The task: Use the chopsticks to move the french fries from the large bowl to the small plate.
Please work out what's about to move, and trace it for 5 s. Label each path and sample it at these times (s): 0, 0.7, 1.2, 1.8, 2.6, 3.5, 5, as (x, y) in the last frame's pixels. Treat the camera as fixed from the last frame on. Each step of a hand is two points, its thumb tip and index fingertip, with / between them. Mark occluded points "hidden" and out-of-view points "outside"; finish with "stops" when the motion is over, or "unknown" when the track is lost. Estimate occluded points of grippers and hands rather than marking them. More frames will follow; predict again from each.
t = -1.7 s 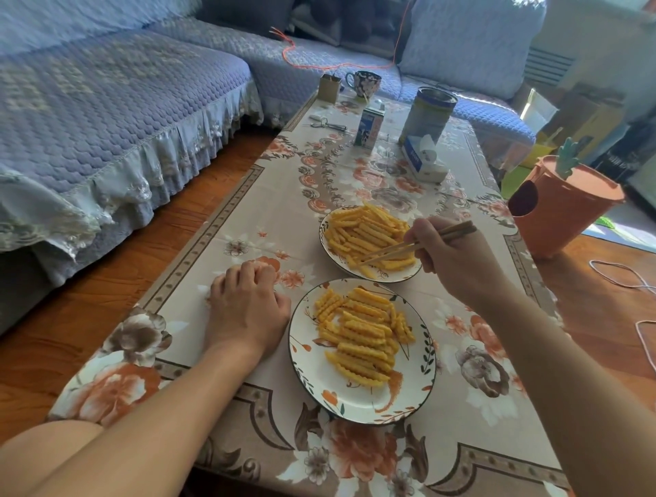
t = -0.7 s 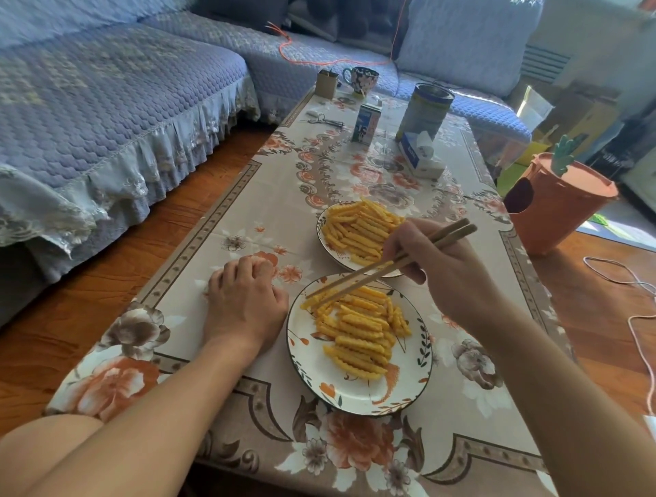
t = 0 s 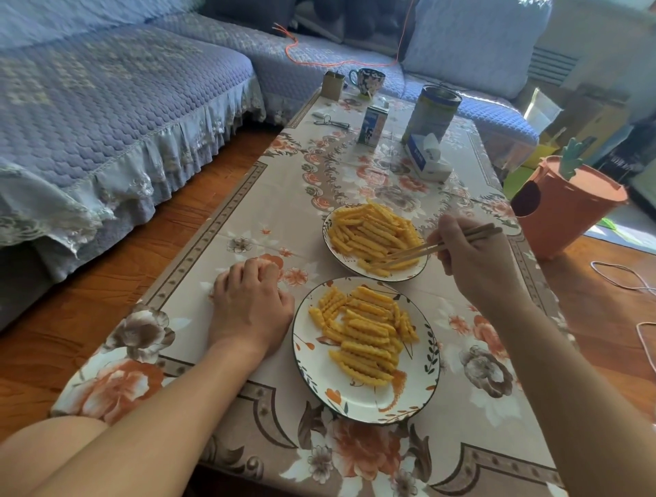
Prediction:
pair of wooden chopsticks: (435, 247) (416, 282) (349, 372) (418, 326) (419, 241) (400, 310) (418, 351)
crinkle-cut french fry: (374, 268) (278, 370) (278, 377) (316, 326) (306, 343) stops
left hand: (276, 293)/(271, 275) (276, 293)/(271, 276) (259, 279)/(273, 275) (254, 280)/(271, 283) (285, 297)/(295, 305) (280, 305)/(290, 307) (279, 311)/(286, 326)
right hand: (447, 213)/(429, 241) (446, 230)/(414, 277) (335, 325)/(342, 363) (433, 274)/(403, 319) (429, 214)/(413, 234) (429, 262)/(398, 304) (462, 311)/(423, 344)

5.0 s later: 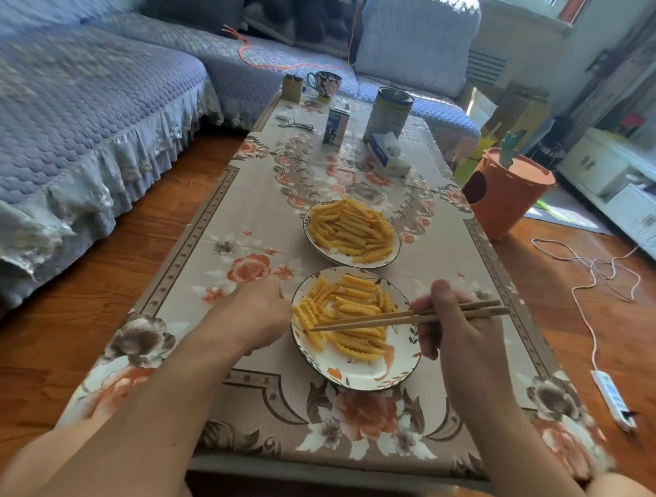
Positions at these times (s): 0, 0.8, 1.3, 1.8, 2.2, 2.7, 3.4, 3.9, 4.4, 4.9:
pair of wooden chopsticks: (408, 318) (372, 224) (422, 286) (414, 242) (371, 226) (411, 244) (410, 232) (408, 291) (375, 230) (402, 263)
left hand: (277, 303)/(284, 316) (272, 311)/(274, 321) (263, 324)/(267, 334) (285, 314)/(276, 326) (270, 313)/(270, 330) (266, 316)/(269, 332) (257, 321)/(267, 330) (260, 322)/(266, 334) (268, 319)/(273, 332) (271, 314)/(272, 328)
right hand: (440, 280)/(412, 312) (378, 195)/(365, 222) (459, 244)/(423, 279) (439, 213)/(412, 238) (383, 196)/(365, 224) (436, 207)/(407, 236) (440, 194)/(407, 225) (434, 247)/(404, 286) (383, 201)/(369, 227) (438, 219)/(401, 257)

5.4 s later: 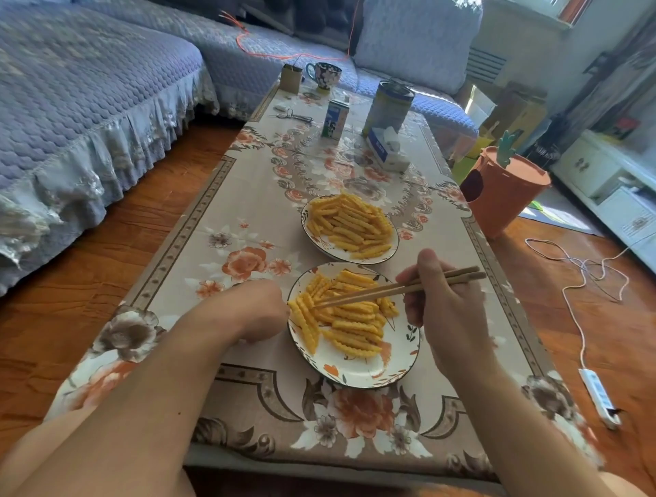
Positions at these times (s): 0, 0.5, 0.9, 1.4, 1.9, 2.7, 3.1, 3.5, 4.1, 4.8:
pair of wooden chopsticks: (400, 289) (421, 275) (401, 235) (415, 267) (429, 234) (389, 233) (412, 228) (403, 234) (430, 233) (448, 290)
left hand: (261, 313)/(266, 325) (270, 308)/(270, 320) (278, 306)/(273, 322) (275, 304)/(271, 321) (276, 306)/(272, 322) (276, 306)/(275, 318) (276, 306)/(274, 319) (276, 305)/(275, 319) (275, 302)/(275, 317) (274, 308)/(275, 324)
right hand: (428, 248)/(398, 283) (451, 236)/(421, 267) (411, 207)/(394, 230) (450, 224)/(414, 260) (452, 205)/(427, 228) (401, 206)/(392, 231) (431, 195)/(407, 222) (411, 204)/(395, 228) (470, 194)/(430, 226) (476, 256)/(447, 283)

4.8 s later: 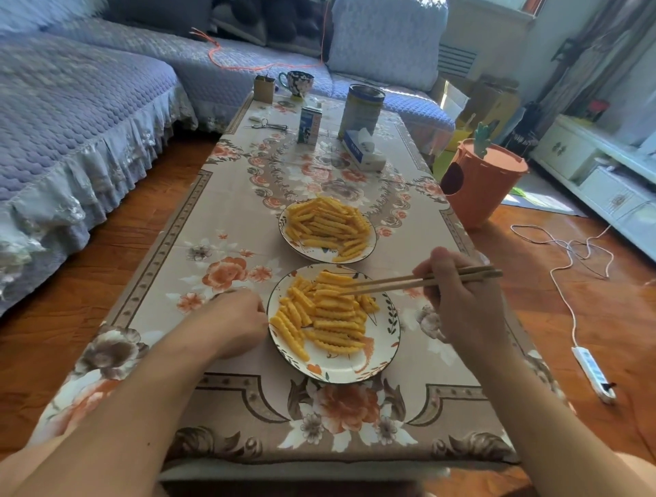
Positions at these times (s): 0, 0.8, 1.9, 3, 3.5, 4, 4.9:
pair of wooden chopsticks: (415, 281) (392, 235) (465, 318) (472, 286) (394, 219) (435, 253) (442, 304)
crinkle-cut french fry: hidden (334, 221) (360, 356) (370, 334) stops
crinkle-cut french fry: hidden hidden (321, 239) (321, 239) (321, 239) (332, 297) (342, 355)
left hand: (253, 315)/(256, 330) (270, 280)/(271, 304) (274, 290)/(274, 302) (277, 291)/(273, 304) (269, 287)/(263, 306) (265, 287)/(270, 303) (277, 283)/(273, 310)
right hand: (438, 246)/(414, 274) (403, 215)/(392, 239) (470, 280)/(453, 315) (476, 246)/(458, 282) (404, 189)/(385, 215) (461, 205)/(429, 246) (463, 258)/(442, 294)

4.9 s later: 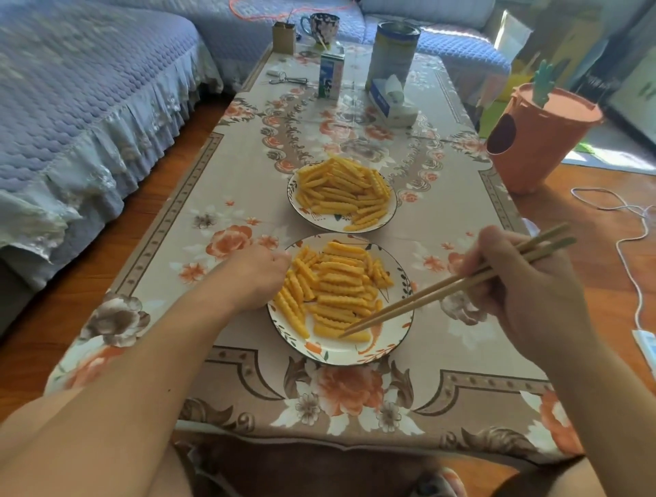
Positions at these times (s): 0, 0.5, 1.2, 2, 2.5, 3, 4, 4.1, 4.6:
pair of wooden chopsticks: (457, 284) (389, 178) (451, 268) (383, 185) (456, 214) (469, 217) (431, 171) (444, 167) (424, 263)
crinkle-cut french fry: hidden (340, 205) (339, 320) (341, 333) stops
crinkle-cut french fry: hidden hidden hidden (335, 212) (338, 274) (342, 268) (342, 268) (342, 268) hidden
crinkle-cut french fry: hidden hidden hidden hidden hidden hidden (363, 208) (360, 210) (342, 325)
left hand: (278, 253)/(272, 282) (280, 249)/(270, 276) (282, 243)/(276, 257) (288, 243)/(276, 274) (272, 226)/(272, 247) (278, 232)/(269, 266) (282, 231)/(276, 251) (283, 231)/(276, 252) (285, 237)/(274, 247)
right hand: (489, 227)/(459, 272) (388, 151)/(375, 178) (487, 201)/(451, 257) (385, 153)/(373, 182) (492, 141)/(453, 205) (488, 168)/(461, 211) (457, 119)/(429, 162) (478, 108)/(442, 156) (430, 203)/(422, 254)

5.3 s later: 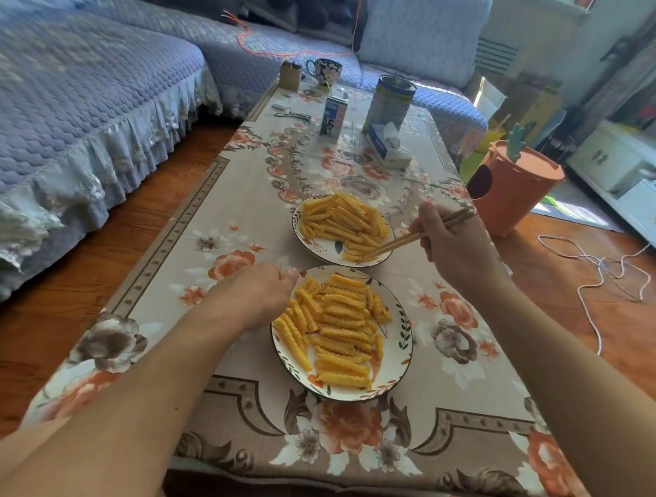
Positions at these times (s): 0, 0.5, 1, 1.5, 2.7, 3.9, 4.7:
pair of wooden chopsticks: (418, 234) (457, 252) (462, 248) (420, 234) (451, 262) (450, 288) (385, 232)
crinkle-cut french fry: (361, 255) (352, 293) hidden hidden hidden hidden hidden
crinkle-cut french fry: hidden hidden hidden hidden (366, 247) (324, 306) hidden
left hand: (291, 265)/(277, 280) (291, 266)/(277, 271) (293, 271)/(276, 275) (289, 267)/(276, 276) (300, 271)/(277, 303) (295, 265)/(295, 299) (299, 264)/(288, 284)
right hand: (426, 201)/(411, 232) (497, 192)/(454, 241) (489, 209)/(459, 242) (425, 205)/(408, 230) (472, 241)/(447, 256) (479, 250)/(451, 282) (393, 207)/(376, 231)

